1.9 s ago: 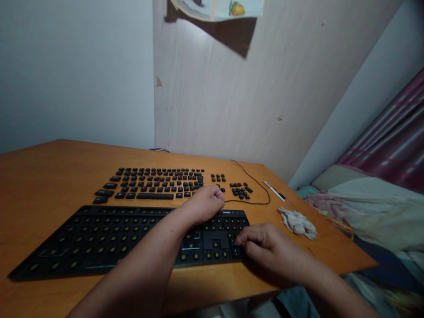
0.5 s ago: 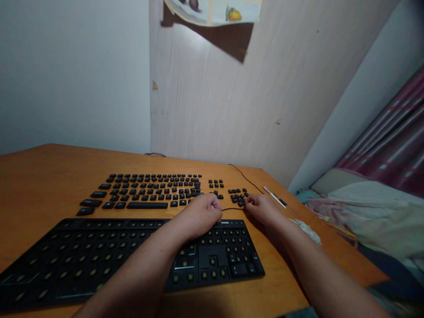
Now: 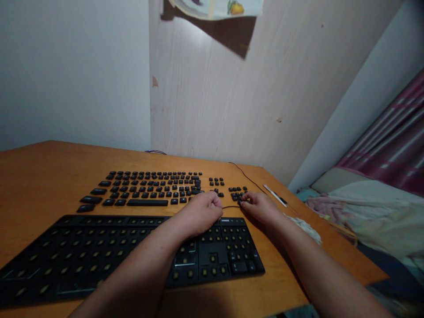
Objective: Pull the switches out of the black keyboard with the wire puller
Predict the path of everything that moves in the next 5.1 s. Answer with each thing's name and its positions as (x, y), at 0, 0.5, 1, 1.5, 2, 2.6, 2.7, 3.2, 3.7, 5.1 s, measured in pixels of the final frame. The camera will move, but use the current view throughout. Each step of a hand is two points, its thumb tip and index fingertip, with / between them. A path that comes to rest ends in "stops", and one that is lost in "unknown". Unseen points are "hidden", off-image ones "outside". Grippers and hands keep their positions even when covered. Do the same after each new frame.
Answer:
small black keycap: (240, 202) (239, 202) (239, 202) (237, 201) (236, 203) (229, 209) (229, 210) (227, 208) (235, 214) (240, 256)
left hand: (217, 214)/(220, 213) (218, 214)/(220, 214) (218, 214)/(221, 214) (218, 215)/(221, 214) (219, 213)/(221, 213) (227, 211)/(226, 207) (227, 212)/(225, 208) (226, 211)/(224, 205) (226, 209)/(225, 201) (223, 214)/(225, 211)
right hand: (243, 204)/(243, 203) (242, 205)/(243, 206) (242, 204)/(240, 203) (239, 204)/(240, 202) (239, 202)/(240, 200) (231, 215)/(228, 207) (230, 216)/(227, 210) (232, 215)/(228, 212) (239, 218)/(236, 216) (250, 258)/(246, 259)

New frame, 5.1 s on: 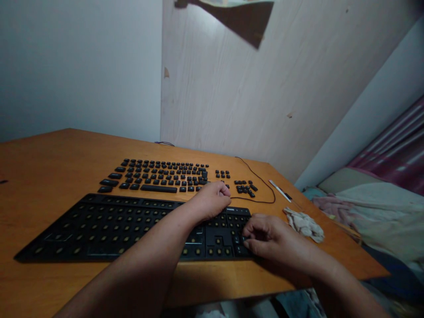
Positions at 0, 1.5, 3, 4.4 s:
right hand: (253, 244)/(248, 243) (246, 240)/(252, 243) (261, 244)/(252, 246) (253, 197)/(256, 199)

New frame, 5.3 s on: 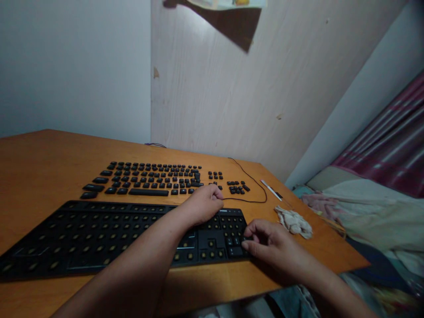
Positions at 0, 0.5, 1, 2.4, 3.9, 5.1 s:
right hand: (245, 245)/(248, 244) (244, 245)/(249, 243) (245, 249)/(250, 241) (255, 236)/(249, 240) (251, 258)/(232, 251) (238, 193)/(233, 191)

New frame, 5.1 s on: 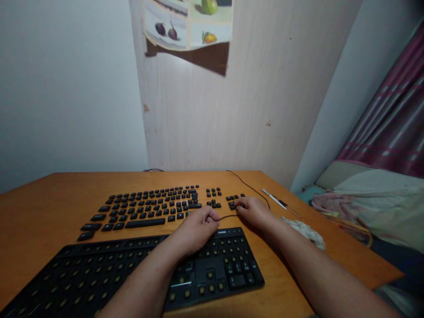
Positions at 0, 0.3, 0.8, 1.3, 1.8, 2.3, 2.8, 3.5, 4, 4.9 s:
small black keycap: (237, 206) (236, 207) (232, 208) (226, 214) (222, 221) (222, 224) (229, 247) (230, 257) stops
left hand: (220, 224)/(219, 225) (220, 224)/(220, 226) (219, 225)/(220, 225) (218, 221)/(218, 221) (221, 222)/(220, 218) (223, 222)/(221, 216) (219, 221)/(219, 215) (219, 223)/(220, 217) stops
right hand: (239, 208)/(234, 206) (238, 209)/(233, 208) (231, 209)/(236, 213) (226, 218)/(230, 217) (225, 228)/(227, 225) (228, 229)/(223, 228) (235, 252)/(231, 251) (237, 264)/(237, 260) (238, 264)/(236, 260) (236, 259)/(235, 263)

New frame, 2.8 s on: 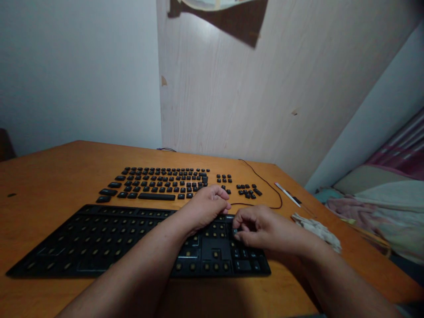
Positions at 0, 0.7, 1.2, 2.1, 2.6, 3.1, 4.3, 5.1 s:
small black keycap: (236, 231) (236, 241) (235, 241) (236, 242) stops
right hand: (242, 238)/(237, 236) (242, 249)/(243, 245) (244, 249)/(242, 245) (242, 244)/(240, 247) stops

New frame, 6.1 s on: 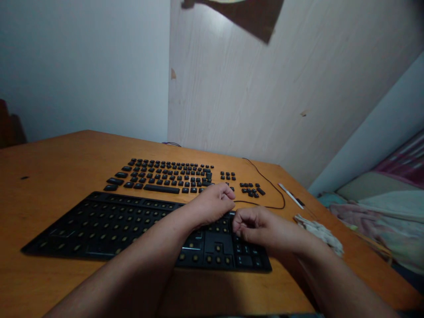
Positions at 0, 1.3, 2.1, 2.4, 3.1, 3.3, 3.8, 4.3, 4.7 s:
left hand: (236, 207)/(234, 201) (236, 207)/(235, 202) (235, 207)/(236, 203) (234, 209)/(237, 205) (240, 239)/(234, 232) (238, 238)/(233, 232) (236, 238)/(232, 232) (234, 239)/(231, 232) (233, 239)/(231, 234)
right hand: (244, 236)/(241, 237) (242, 244)/(241, 242) stops

